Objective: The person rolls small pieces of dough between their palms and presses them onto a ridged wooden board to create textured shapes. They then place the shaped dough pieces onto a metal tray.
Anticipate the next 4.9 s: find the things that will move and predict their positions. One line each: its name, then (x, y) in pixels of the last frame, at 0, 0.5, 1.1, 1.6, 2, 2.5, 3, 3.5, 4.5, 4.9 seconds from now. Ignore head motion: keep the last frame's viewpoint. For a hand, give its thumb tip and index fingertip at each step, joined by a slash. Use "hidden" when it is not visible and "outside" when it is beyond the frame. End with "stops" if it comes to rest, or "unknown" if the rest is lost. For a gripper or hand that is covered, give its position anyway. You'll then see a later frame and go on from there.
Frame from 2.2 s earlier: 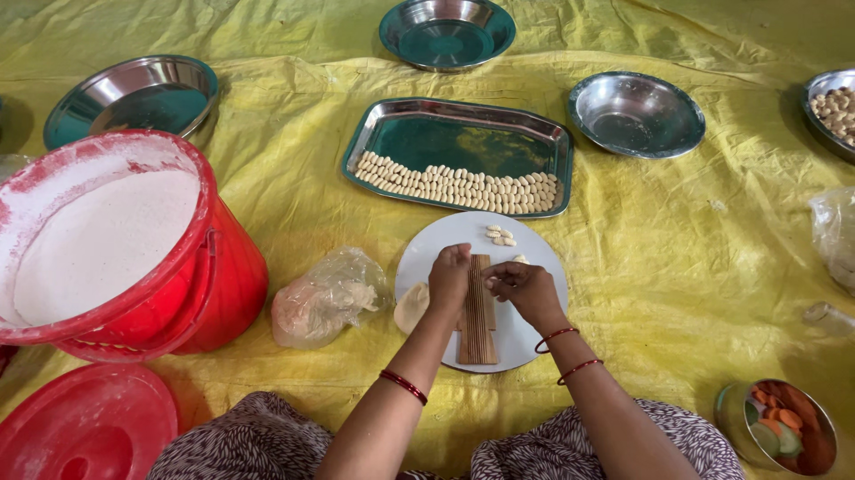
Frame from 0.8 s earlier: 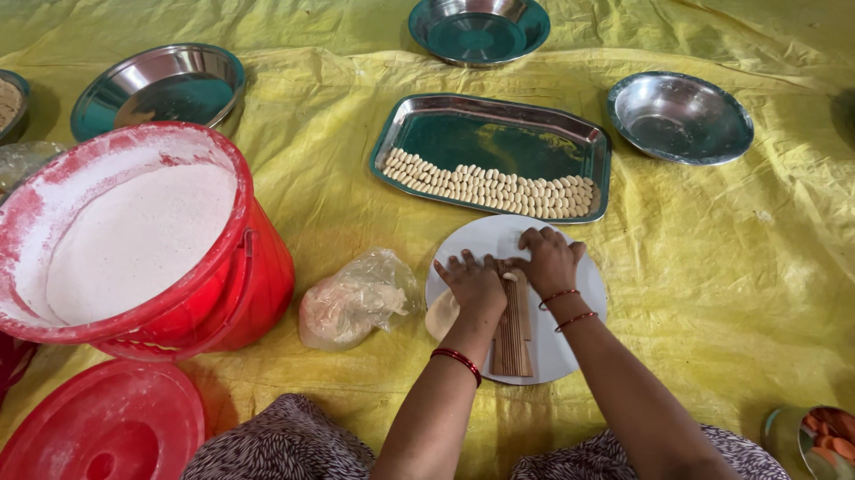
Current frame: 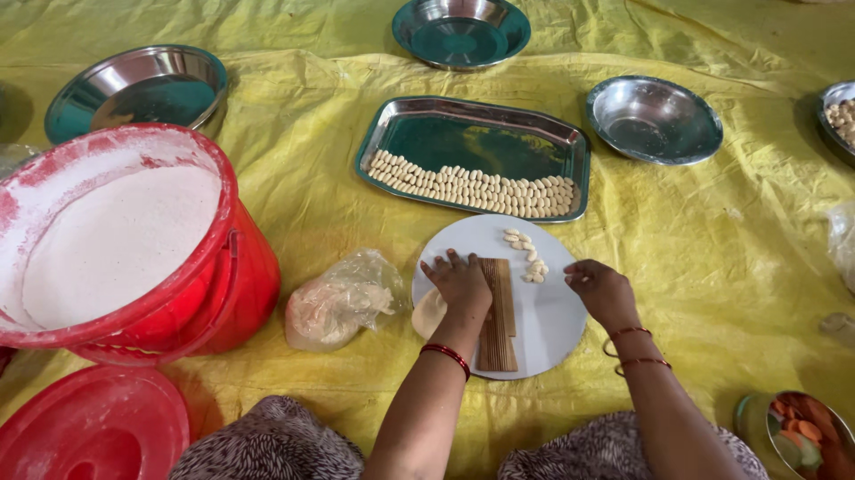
small dough piece: hidden hidden hidden hidden hidden (540, 289) (534, 269) hidden hidden (472, 313)
left hand: (480, 284)/(468, 249) (483, 307)/(468, 255) (481, 285)/(467, 252) (482, 316)/(467, 252) (483, 314)/(468, 252) (482, 315)/(466, 253) (459, 240)/(460, 230) (450, 270)/(492, 248) (456, 270)/(501, 299) (429, 262)/(492, 249)
right hand: (568, 276)/(568, 270) (554, 266)/(528, 252) (543, 281)/(547, 265) (532, 286)/(545, 274) (547, 285)/(550, 279) (546, 289)/(547, 281) (533, 281)/(532, 262) (459, 310)/(449, 248) (448, 346)/(430, 271) (477, 315)/(472, 277)

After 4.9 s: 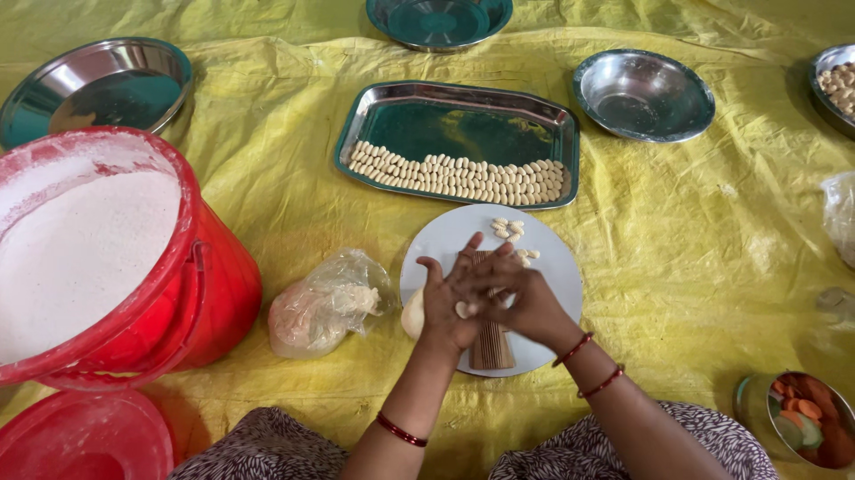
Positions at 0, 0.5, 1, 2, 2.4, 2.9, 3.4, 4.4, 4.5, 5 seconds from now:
small dough piece: (464, 309) (473, 297) (481, 286) hidden hidden hidden hidden hidden hidden hidden
small dough piece: hidden hidden hidden hidden hidden (539, 260) hidden hidden hidden (467, 307)
left hand: (417, 259)/(482, 242) (485, 305)/(470, 271) (470, 295)/(464, 261) (486, 335)/(472, 306) (482, 325)/(463, 270) (498, 270)/(482, 246) (472, 266)/(507, 248) (465, 267)/(494, 305) (462, 264)/(496, 288) (416, 252)/(466, 230)
right hand: (469, 313)/(462, 273) (498, 274)/(500, 265) (483, 288)/(484, 270) (515, 229)/(523, 216) (562, 275)/(561, 261) (541, 257)/(540, 257) (449, 305)/(446, 240) (455, 345)/(427, 274) (490, 321)/(437, 268) (468, 310)/(470, 294)

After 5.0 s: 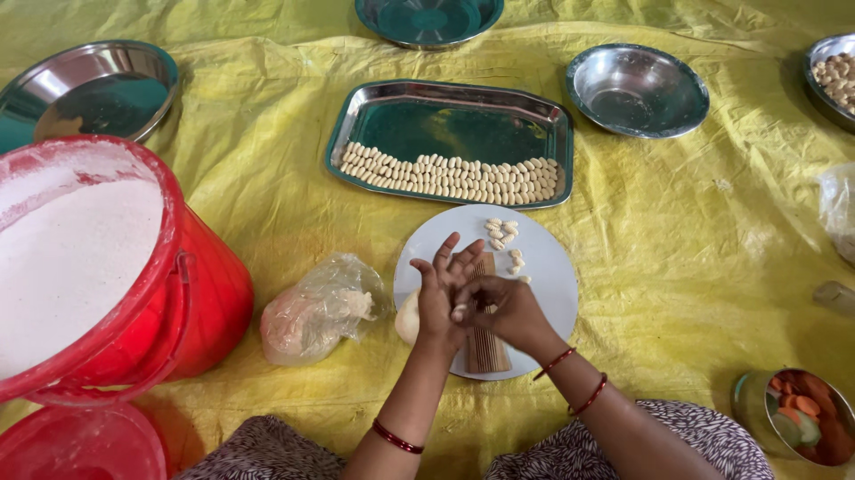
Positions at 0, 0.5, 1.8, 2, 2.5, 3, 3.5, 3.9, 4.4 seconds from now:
small dough piece: (460, 311) (483, 292) hidden hidden hidden hidden hidden hidden hidden
small dough piece: (525, 280) (525, 280) (525, 280) (525, 280) (528, 284) hidden hidden hidden (480, 324)
left hand: (408, 256)/(458, 233) (468, 308)/(459, 272) (474, 334)/(455, 276) (476, 332)/(456, 274) (507, 291)/(482, 253) (448, 269)/(494, 249) (436, 272)/(476, 253) (447, 272)/(498, 258) (437, 261)/(502, 262)
right hand: (461, 314)/(463, 297) (482, 295)/(484, 288) (505, 234)/(518, 221) (547, 251)/(556, 239) (516, 289)/(529, 279) (441, 333)/(440, 264) (433, 333)/(439, 255) (442, 328)/(448, 254) (480, 299)/(425, 269)

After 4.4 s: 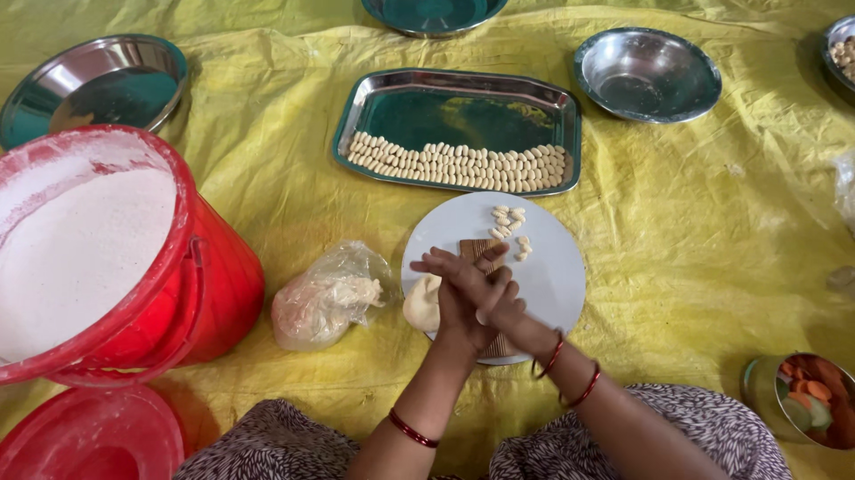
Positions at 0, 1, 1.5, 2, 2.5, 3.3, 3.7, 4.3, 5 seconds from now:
small dough piece: (482, 316) (480, 289) (478, 285) (477, 265) (466, 236) stops
small dough piece: hidden hidden hidden hidden (516, 260) (521, 259) hidden hidden (484, 316)
left hand: (439, 256)/(504, 255) (468, 330)/(453, 278) (471, 309)/(471, 295) (473, 314)/(464, 307) (472, 306)/(460, 268) (486, 267)/(473, 241) (446, 244)/(488, 236) (470, 275)/(507, 247) (444, 268)/(492, 254)
right hand: (481, 290)/(427, 263) (479, 293)/(483, 283) (479, 288)/(486, 264) (480, 258)/(488, 234) (525, 226)/(528, 218) (527, 265)/(525, 254) (490, 296)/(493, 265) (433, 341)/(419, 270) (474, 276)/(435, 255)

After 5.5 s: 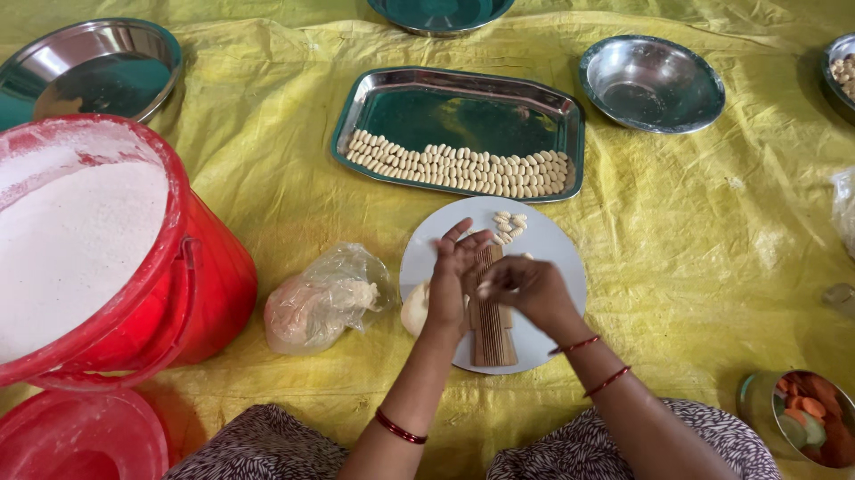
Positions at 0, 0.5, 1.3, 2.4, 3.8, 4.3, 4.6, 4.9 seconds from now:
small dough piece: (484, 289) (485, 293) (483, 267) hidden hidden hidden hidden hidden
left hand: (437, 235)/(470, 221) (471, 308)/(457, 267) (466, 304)/(457, 265) (465, 307)/(455, 265) (446, 254)/(489, 248) (470, 277)/(524, 268) (498, 281)/(510, 262) (448, 267)/(497, 251)
right hand: (483, 294)/(485, 281) (484, 292)/(488, 286) (483, 264)/(493, 232) (530, 273)/(499, 260) (489, 291)/(493, 269) (454, 321)/(445, 247) (450, 313)/(446, 245) (446, 325)/(442, 257)

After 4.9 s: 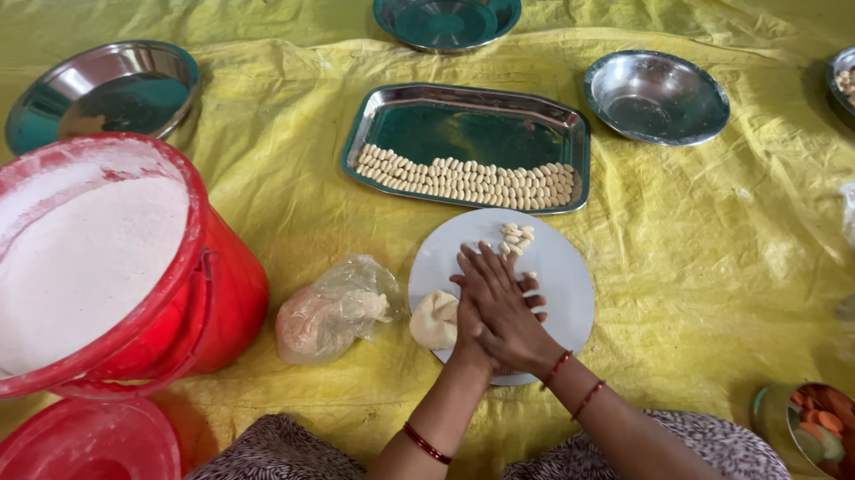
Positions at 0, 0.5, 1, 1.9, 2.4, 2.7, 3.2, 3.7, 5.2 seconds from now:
small dough piece: hidden (497, 326) (496, 289) (495, 289) (497, 265) hidden hidden hidden hidden
small dough piece: (530, 275) (530, 275) (530, 275) (530, 275) (530, 275) (530, 275) (524, 273) hidden (483, 317)
left hand: (460, 273)/(510, 256) (455, 268)/(511, 261) (452, 240)/(492, 237) (486, 318)/(476, 281) (499, 334)/(474, 278) (502, 336)/(477, 277) (501, 278)/(491, 258) (509, 311)/(514, 265) (437, 264)/(493, 249)
right hand: (460, 332)/(455, 264) (506, 296)/(462, 247) (496, 300)/(499, 286) (496, 289)/(501, 265) (497, 270)/(512, 246) (543, 249)/(554, 236) (521, 277)/(517, 267) (456, 333)/(445, 269) (495, 321)/(486, 289)

